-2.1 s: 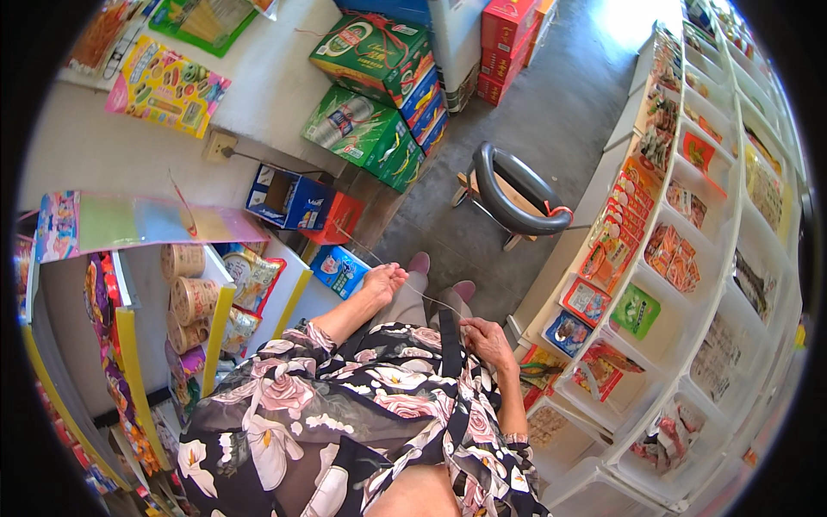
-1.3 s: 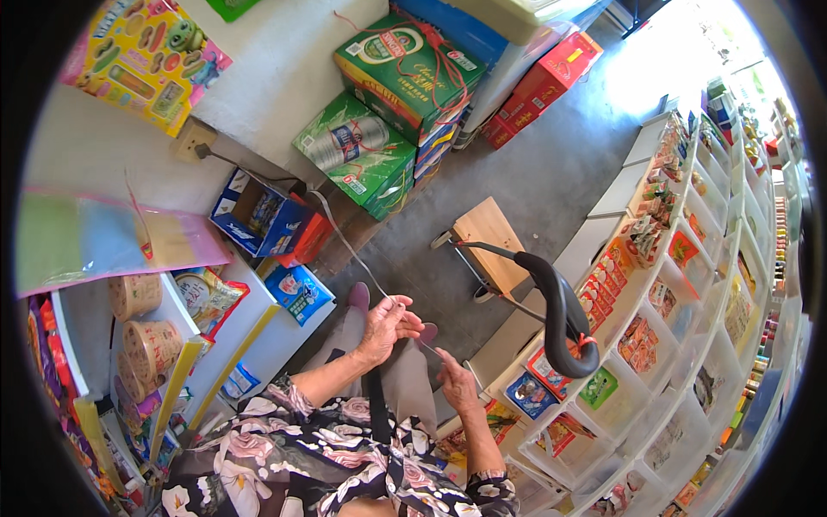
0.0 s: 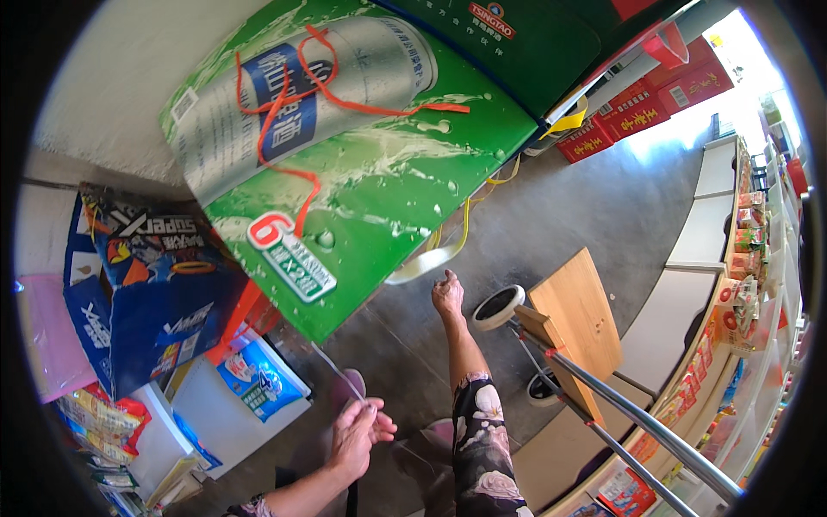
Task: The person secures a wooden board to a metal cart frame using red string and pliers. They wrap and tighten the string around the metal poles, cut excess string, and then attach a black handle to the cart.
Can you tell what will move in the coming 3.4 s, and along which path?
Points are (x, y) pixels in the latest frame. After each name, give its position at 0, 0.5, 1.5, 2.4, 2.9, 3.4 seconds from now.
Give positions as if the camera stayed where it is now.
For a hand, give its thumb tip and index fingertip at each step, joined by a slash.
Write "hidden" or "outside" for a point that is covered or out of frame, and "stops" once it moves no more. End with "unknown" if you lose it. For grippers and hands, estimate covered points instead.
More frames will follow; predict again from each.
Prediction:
thin metal wire: (346, 381) (341, 396) (345, 431) outside outside outside
second thin metal wire: hidden hidden (380, 408) outside outside outside
left hand: (373, 408)/(382, 408) (363, 408)/(373, 406) (361, 437)/(373, 425) (296, 455)/(315, 461) (312, 437)/(290, 471) (108, 364)/(147, 390)
right hand: (439, 282)/(447, 272) (442, 244)/(445, 251) (407, 478)/(402, 464) outside outside outside

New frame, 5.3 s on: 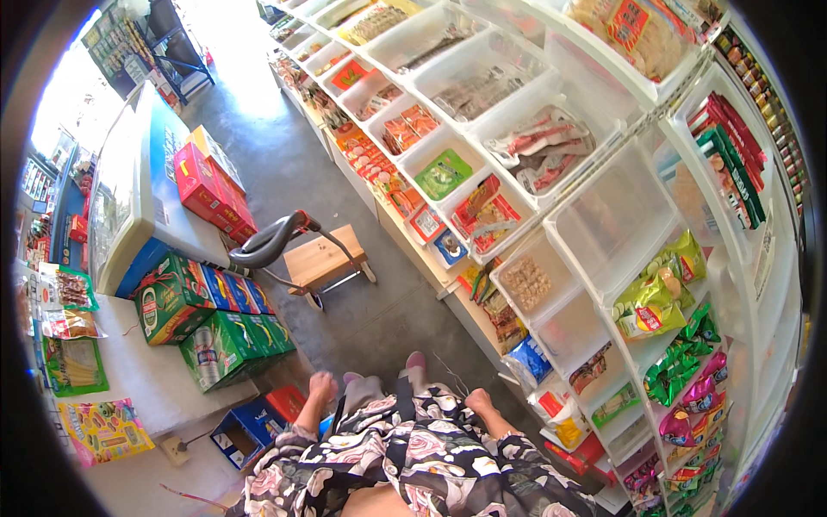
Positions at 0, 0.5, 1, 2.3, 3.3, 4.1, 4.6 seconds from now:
thin metal wire: (454, 377) hidden hidden (423, 321) (413, 335) (415, 330) (415, 327)
left hand: (330, 373)/(332, 379) (345, 349)/(347, 350) (307, 346)/(306, 350) (360, 345)/(362, 343) (408, 334)/(413, 330) (414, 328)/(412, 330) (417, 324)/(415, 326)
right hand: (469, 400)/(470, 398) (451, 424)/(451, 426) (421, 383)/(425, 385) (421, 343)/(420, 339) (403, 342)/(408, 333) (391, 342)/(401, 328) (409, 339)/(413, 327)

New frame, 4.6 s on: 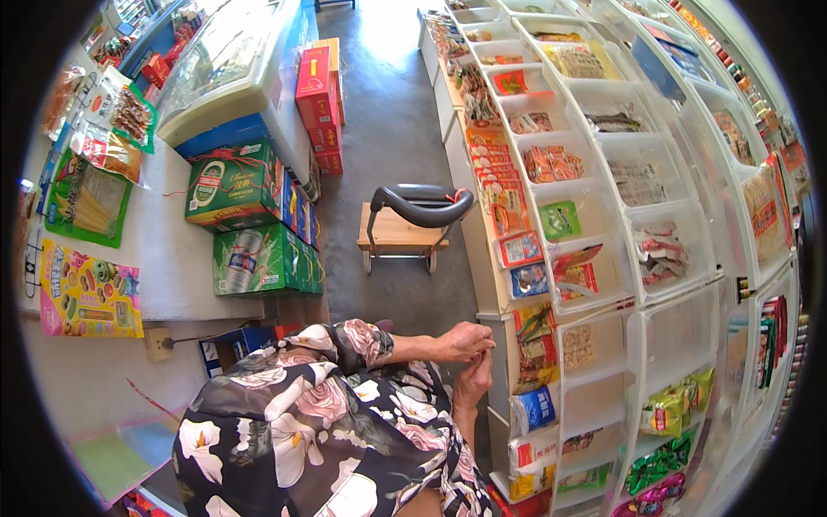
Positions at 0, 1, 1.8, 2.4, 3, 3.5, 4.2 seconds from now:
thin metal wire: (488, 346) (502, 328) (462, 314) (432, 303) hidden hidden (329, 335)
crumpled white tissue strip: (574, 287) (574, 287) (566, 291) (561, 293) (403, 316) (336, 346) hidden
left hand: (494, 345)/(487, 345) (507, 322)/(507, 328) (481, 281)/(489, 278) (413, 320)/(416, 313) (293, 292)/(291, 284) (287, 309)/(284, 303) (330, 360)/(331, 359)
right hand: (478, 354)/(485, 345) (493, 345)/(496, 335) (531, 311)/(534, 305) (550, 289)/(554, 288) (414, 316)/(410, 311) (364, 333)/(355, 338) (444, 342)/(451, 343)

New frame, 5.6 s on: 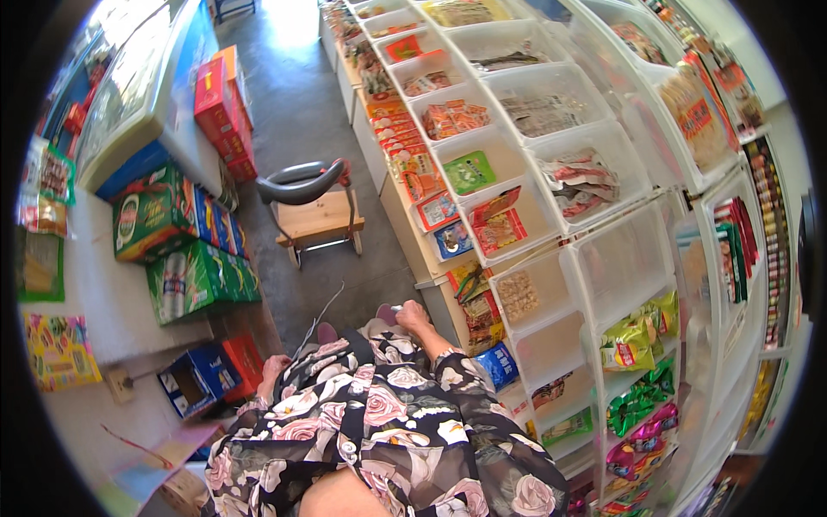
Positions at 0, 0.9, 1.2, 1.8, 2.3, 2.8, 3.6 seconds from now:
thin metal wire: (314, 323) (355, 232) (376, 203) (415, 220) (444, 244) (458, 241) hidden
crumpled white tissue strip: (397, 309) (520, 225) (481, 234) (489, 245) (485, 231) stops
left hand: (290, 362)/(290, 360) (349, 254)/(350, 250) (387, 213)/(389, 211) (430, 230)/(431, 228) (449, 244)/(450, 243) (458, 230)/(458, 230) (349, 331)/(351, 329)
right hand: (401, 312)/(404, 311) (520, 241)/(522, 235) (476, 247)/(473, 250) (519, 245)/(516, 246) (514, 240)/(515, 237) (464, 252)/(457, 252) (510, 259)/(508, 251)

